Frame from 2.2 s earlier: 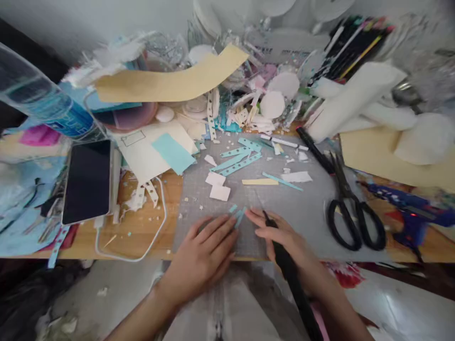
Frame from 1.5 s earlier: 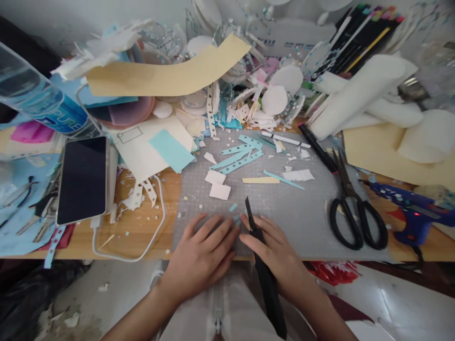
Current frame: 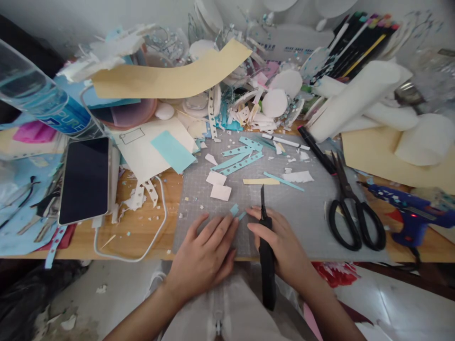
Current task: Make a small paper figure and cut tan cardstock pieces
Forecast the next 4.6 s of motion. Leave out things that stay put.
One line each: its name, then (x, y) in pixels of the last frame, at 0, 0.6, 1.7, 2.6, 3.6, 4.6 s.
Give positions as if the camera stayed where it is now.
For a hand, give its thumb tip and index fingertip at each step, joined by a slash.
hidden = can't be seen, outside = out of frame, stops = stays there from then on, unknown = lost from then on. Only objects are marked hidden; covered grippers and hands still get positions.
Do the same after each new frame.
black utility knife: (267, 256) (269, 267) (272, 266) (330, 258) (294, 256) (334, 263)
left hand: (235, 247)/(239, 221) (233, 249)/(240, 225) (208, 245)/(219, 234) (246, 249)/(244, 220) (243, 243)/(244, 219) (239, 243)/(244, 220)
right hand: (260, 233)/(244, 225) (259, 243)/(241, 236) (259, 243)/(245, 242) (295, 232)/(294, 202) (267, 242)/(256, 230) (291, 237)/(290, 227)

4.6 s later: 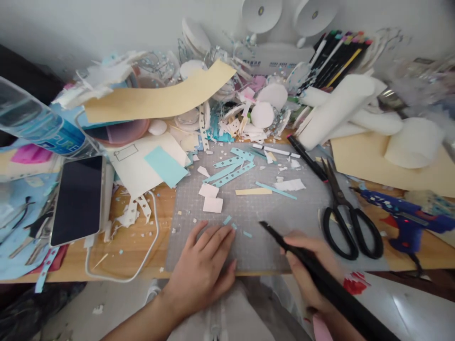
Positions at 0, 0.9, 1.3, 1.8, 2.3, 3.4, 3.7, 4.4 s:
black utility knife: (323, 279) (310, 217) (310, 217) (292, 196) (321, 199) (283, 286) (233, 284) (309, 281)
long thin blue paper strip: (276, 190) (276, 190) (276, 190) (276, 190) (279, 191) (232, 196) (156, 236) (226, 234)
short blue paper strip: (234, 226) (226, 228) (226, 228) (226, 228) (226, 228) (226, 228) (229, 226) (257, 208)
tiny blue paper strip: (227, 220) (227, 220) (227, 220) (227, 220) (227, 220) (227, 220) (226, 220) (247, 205)
left hand: (233, 257)/(238, 233) (209, 339)/(226, 320) (219, 287)/(231, 277) (210, 237)/(223, 233) (259, 184)/(258, 183) (222, 205)/(218, 216) (145, 267)/(150, 258) (208, 249)/(220, 243)
right hand: (285, 250)/(282, 239) (290, 238)/(270, 220) (270, 274)/(247, 273) (283, 207)/(279, 197) (313, 212)/(323, 185) (258, 268)/(256, 274) (226, 267)/(220, 275) (278, 254)/(291, 266)

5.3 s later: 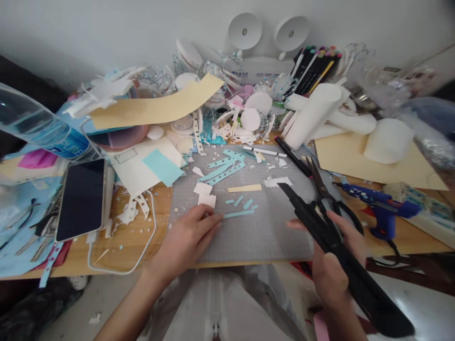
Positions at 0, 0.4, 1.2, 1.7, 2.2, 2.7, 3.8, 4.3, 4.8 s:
black utility knife: (341, 260) (285, 270) (256, 268) (249, 272) (259, 270) (259, 253) (246, 242) (248, 242) (263, 265)
long thin blue paper strip: (239, 214) (230, 215) (235, 214) (234, 214) (234, 214) (236, 217) (238, 214) (238, 215) (237, 221)
left hand: (214, 226)/(224, 218) (234, 254)/(236, 230) (235, 252)/(231, 228) (235, 251)/(229, 228) (235, 253)/(232, 232) (232, 252)/(231, 229) (235, 243)/(229, 221) (233, 243)/(229, 221) (227, 252)/(229, 231)
right hand: (320, 251)/(327, 217) (259, 248)/(262, 223) (245, 249)/(237, 236) (242, 254)/(231, 241) (247, 249)/(244, 234) (245, 235)/(250, 231) (241, 241)/(237, 240) (244, 240)/(243, 240) (241, 239)/(243, 231)

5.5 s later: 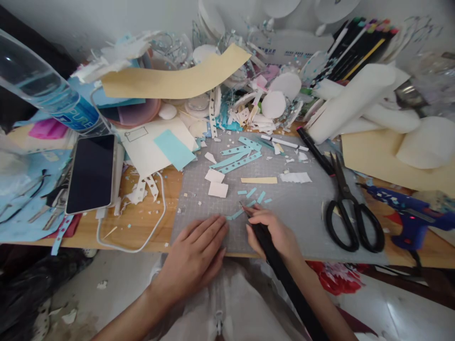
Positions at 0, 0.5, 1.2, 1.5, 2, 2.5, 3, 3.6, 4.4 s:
black utility knife: (281, 272) (272, 276) (317, 270) (315, 273) (291, 268) (285, 266) (285, 266) (288, 275) (288, 278)
narrow blue paper segment: (225, 216) (219, 217) (215, 215) stops
left hand: (221, 246)/(231, 227) (214, 248)/(218, 226) (227, 259)/(241, 242) (247, 259)/(251, 231) (239, 253)/(246, 232) (240, 254)/(245, 231) (241, 253)/(246, 231) (226, 228)/(240, 218) (237, 227)/(256, 215)
right hand: (249, 226)/(247, 222) (250, 233)/(247, 229) (283, 230)/(295, 227) (279, 236)/(288, 231) (259, 242)/(262, 236) (259, 238)/(259, 239) (260, 238)/(258, 238) (258, 243)/(256, 240) (260, 243)/(257, 242)

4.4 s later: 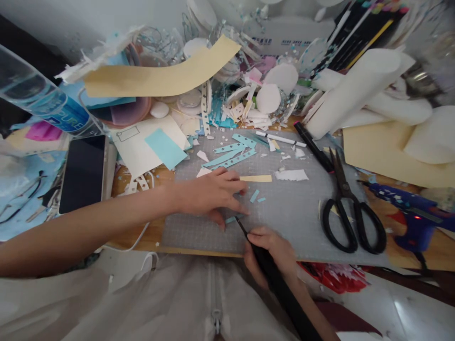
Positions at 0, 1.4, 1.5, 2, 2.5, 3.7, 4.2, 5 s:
black utility knife: (275, 281) (277, 279) (276, 279) (271, 281) (266, 287) (283, 163) (277, 162) (277, 162)
long thin blue paper strip: (233, 219) (233, 220) (233, 220) (232, 221) (232, 221) (222, 221) stops
small white paper rectangle: (210, 189) (210, 189) (210, 189) (210, 189) (210, 189) (210, 189) (210, 189) (228, 190)
left hand: (228, 227)/(248, 216) (225, 232)/(247, 217) (226, 233)/(247, 217) (231, 227)/(247, 217) (229, 226)/(246, 217) (161, 210)/(164, 217) (172, 219)/(180, 213) (197, 182)/(206, 175)
right hand: (249, 244)/(246, 243) (252, 243)/(249, 243) (251, 244)/(248, 244) (246, 243)/(243, 247) (245, 252)/(239, 252) (297, 163)/(301, 155) (391, 155)/(365, 133) (234, 187)/(227, 182)

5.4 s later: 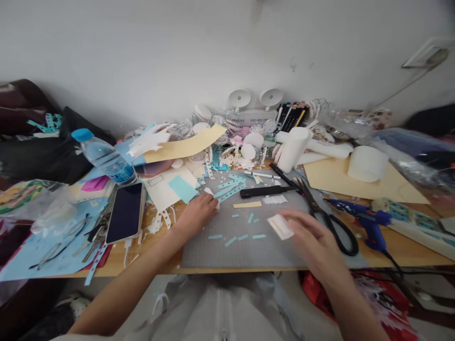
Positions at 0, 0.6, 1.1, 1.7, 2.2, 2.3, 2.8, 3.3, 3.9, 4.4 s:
long thin blue paper strip: (230, 241) (230, 241) (230, 241) (230, 241) (229, 227) (222, 219) (222, 209) stops
small white paper rectangle: (281, 226) (282, 233) (283, 237) (265, 243) (243, 244) (243, 244) (246, 243) (234, 224) (231, 220) (243, 236)
narrow blue paper segment: (215, 237) (215, 237) (215, 237) (202, 226) stops
narrow blue paper segment: (242, 238) (242, 238) (242, 238) (242, 238) (242, 238) (242, 238) (246, 236) (242, 231) (236, 224) (236, 224)
small blue paper strip: (259, 237) (259, 237) (259, 237) (259, 237) (259, 237) (259, 237) (255, 229) (265, 224) (265, 225) (257, 237)
left hand: (218, 210)/(217, 206) (211, 198)/(212, 193) (209, 206)/(212, 204) (222, 255)/(223, 231) (229, 260)/(234, 242) (225, 255)/(227, 234) (245, 250)/(249, 238) (230, 226)/(237, 219) (229, 224)/(234, 219) (236, 241)/(241, 229)

